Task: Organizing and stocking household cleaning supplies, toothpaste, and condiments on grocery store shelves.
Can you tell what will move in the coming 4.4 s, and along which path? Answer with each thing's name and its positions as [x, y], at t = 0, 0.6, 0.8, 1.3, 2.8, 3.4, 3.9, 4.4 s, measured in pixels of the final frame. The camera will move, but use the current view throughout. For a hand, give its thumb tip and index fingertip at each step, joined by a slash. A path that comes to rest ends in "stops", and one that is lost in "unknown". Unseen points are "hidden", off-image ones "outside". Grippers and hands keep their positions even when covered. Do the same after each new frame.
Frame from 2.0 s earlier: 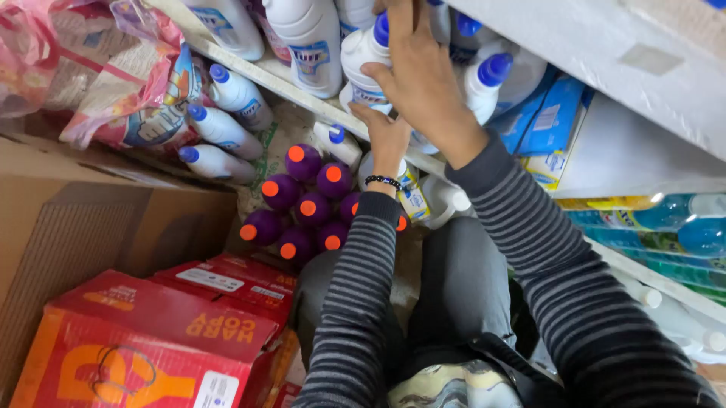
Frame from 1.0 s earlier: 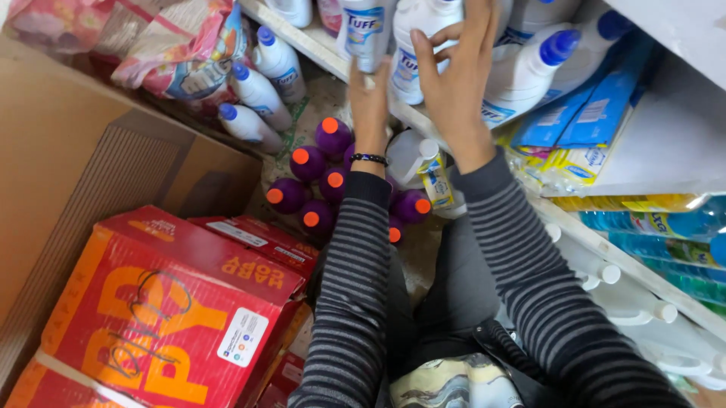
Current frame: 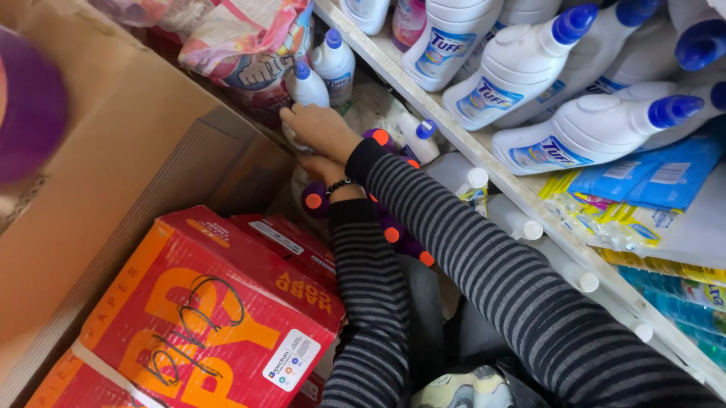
white Tuff bottle with blue cap: [297, 134] [325, 126] [337, 121] [400, 152] outside outside outside hidden
left hand: [289, 149]/[298, 131] [321, 137]/[334, 124] [339, 131]/[345, 119] [363, 148]/[389, 131] outside/[707, 145] [715, 107]/outside outside outside/[720, 3]
right hand: [295, 128]/[288, 117] [334, 133]/[337, 116] [359, 135]/[362, 112] [443, 211]/[458, 189] outside/[712, 158] outside/[717, 58] outside outside

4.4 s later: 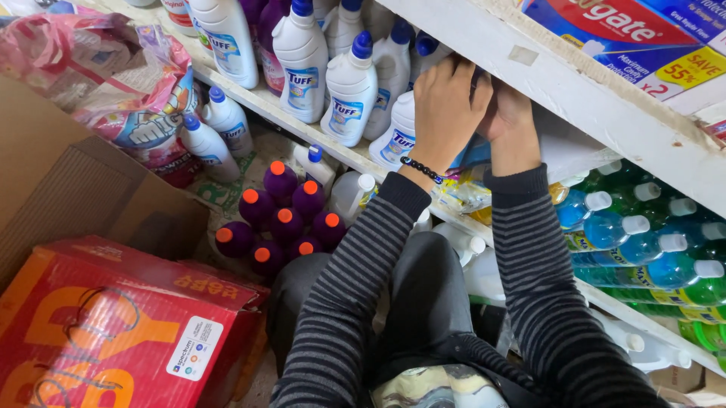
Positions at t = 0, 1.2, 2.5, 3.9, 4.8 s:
white Tuff bottle with blue cap: [210, 148] [210, 148] [216, 128] [260, 156] [247, 113]
left hand: [486, 79]/[475, 59] [372, 121]/[359, 99] [225, 149]/[220, 137] [277, 163]/[281, 168] [242, 135]/[266, 120]
right hand: [503, 56]/[481, 50] [430, 152]/[425, 144] [237, 124]/[205, 101] [269, 164]/[285, 157] [309, 184]/[307, 175]

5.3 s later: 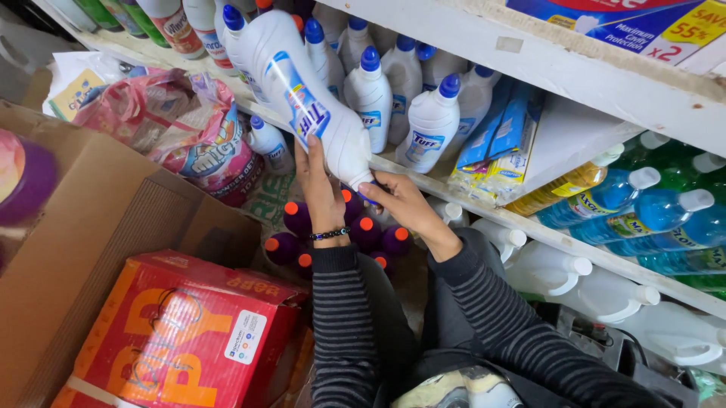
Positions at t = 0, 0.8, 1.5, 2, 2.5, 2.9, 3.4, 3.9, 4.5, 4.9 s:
white Tuff bottle with blue cap: [309, 102] [364, 55] [358, 30] [350, 18] [351, 18] [310, 34] stops
white Tuff bottle with blue cap: [270, 145] [270, 145] [270, 145] [270, 145] [270, 145] [270, 145] [270, 145] [270, 145] [253, 144] [256, 148]
left hand: [308, 140]/[310, 122] [362, 81]/[342, 57] [344, 69]/[349, 52] [340, 66]/[331, 44] [324, 71]/[332, 41] [329, 68]/[317, 47] [314, 86]/[269, 68] [299, 111]/[272, 101] [278, 160]/[261, 158] [270, 167]/[262, 164]
right hand: [361, 190]/[359, 194] [395, 119]/[385, 130] [375, 52]/[366, 67] [366, 24]/[358, 37] [356, 19]/[344, 29] [355, 30]/[353, 38] [329, 75]/[328, 55] [353, 139]/[354, 125] [319, 155]/[316, 151] [280, 153]/[267, 141]

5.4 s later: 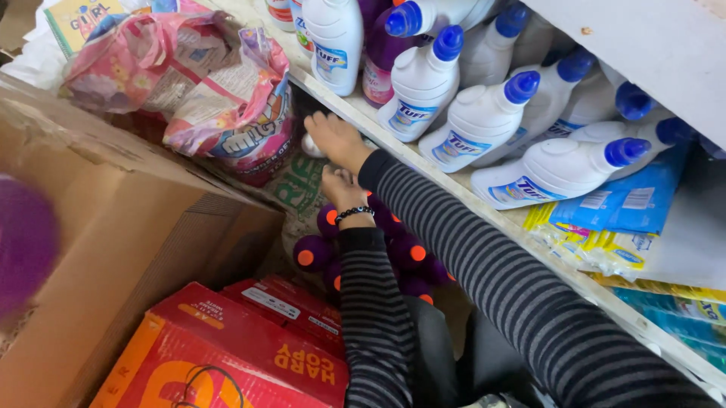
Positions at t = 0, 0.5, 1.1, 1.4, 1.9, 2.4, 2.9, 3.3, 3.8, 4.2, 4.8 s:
white Tuff bottle with blue cap: [314, 144] [344, 167] [362, 150] [443, 154] [569, 155] [608, 139] [669, 94] [620, 31] outside outside outside
left hand: [325, 167]/[333, 163] [340, 174]/[362, 167] [367, 183]/[393, 166] [425, 217]/[428, 192] [501, 227]/[475, 174] [503, 183]/[469, 131] [544, 124]/[520, 63] [517, 24]/outside [518, 15]/outside [503, 24]/outside [503, 96]/[491, 33]
right hand: [318, 136]/[310, 124] [348, 162]/[361, 159] [418, 185]/[414, 174] [471, 233]/[463, 203] [510, 252]/[506, 214] [517, 219]/[502, 195] [524, 163]/[495, 144] [508, 92]/[486, 75] [524, 4]/outside [509, 12]/[490, 13] [515, 136]/[496, 124]

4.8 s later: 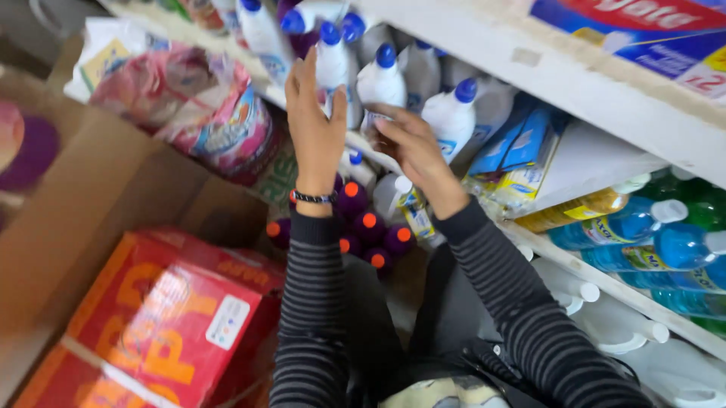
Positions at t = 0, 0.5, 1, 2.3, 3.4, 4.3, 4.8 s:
purple bottle with orange cap: hidden [340, 175] [340, 175] [377, 171] [363, 146] [362, 137] [380, 148]
left hand: [344, 89]/[316, 50] [388, 202]/[383, 186] [373, 212]/[356, 190] [354, 148]/[357, 157] [341, 126]/[365, 126] [341, 120]/[366, 118] [335, 152]/[325, 153]
right hand: [382, 119]/[373, 114] [457, 197]/[417, 180] [417, 195]/[367, 190] [376, 154]/[370, 145] [360, 134]/[358, 127] [355, 125]/[353, 114] [360, 158]/[347, 151]

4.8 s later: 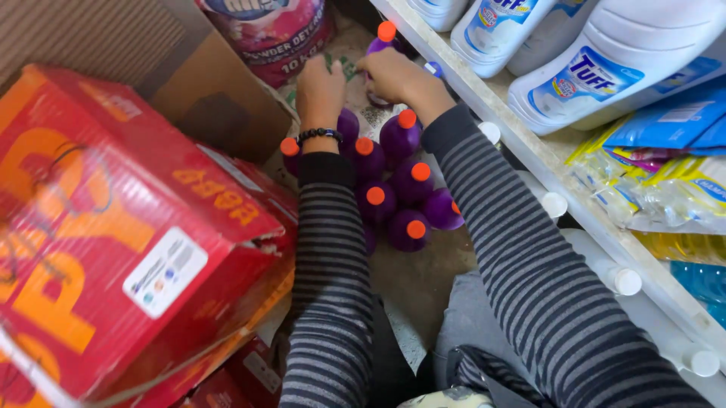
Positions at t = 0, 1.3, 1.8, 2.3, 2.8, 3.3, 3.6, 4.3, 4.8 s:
purple bottle with orange cap: [345, 127] [352, 118] [348, 117] [351, 99] [345, 82] [346, 72] [342, 72] [341, 64] [321, 55]
left hand: [337, 62]/[324, 61] [324, 84]/[337, 103] [315, 91]/[332, 102] [314, 80]/[329, 87] [304, 78]/[338, 91] [299, 78]/[336, 85] [303, 71]/[334, 79] [321, 67]/[332, 68] [341, 117]/[346, 113]
right hand: [367, 83]/[354, 69] [343, 105]/[343, 89] [340, 107]/[345, 88] [346, 89]/[346, 69] [346, 84]/[343, 62] [346, 75]/[349, 55] [341, 76]/[346, 57] [352, 86]/[346, 40] [361, 106]/[347, 95]

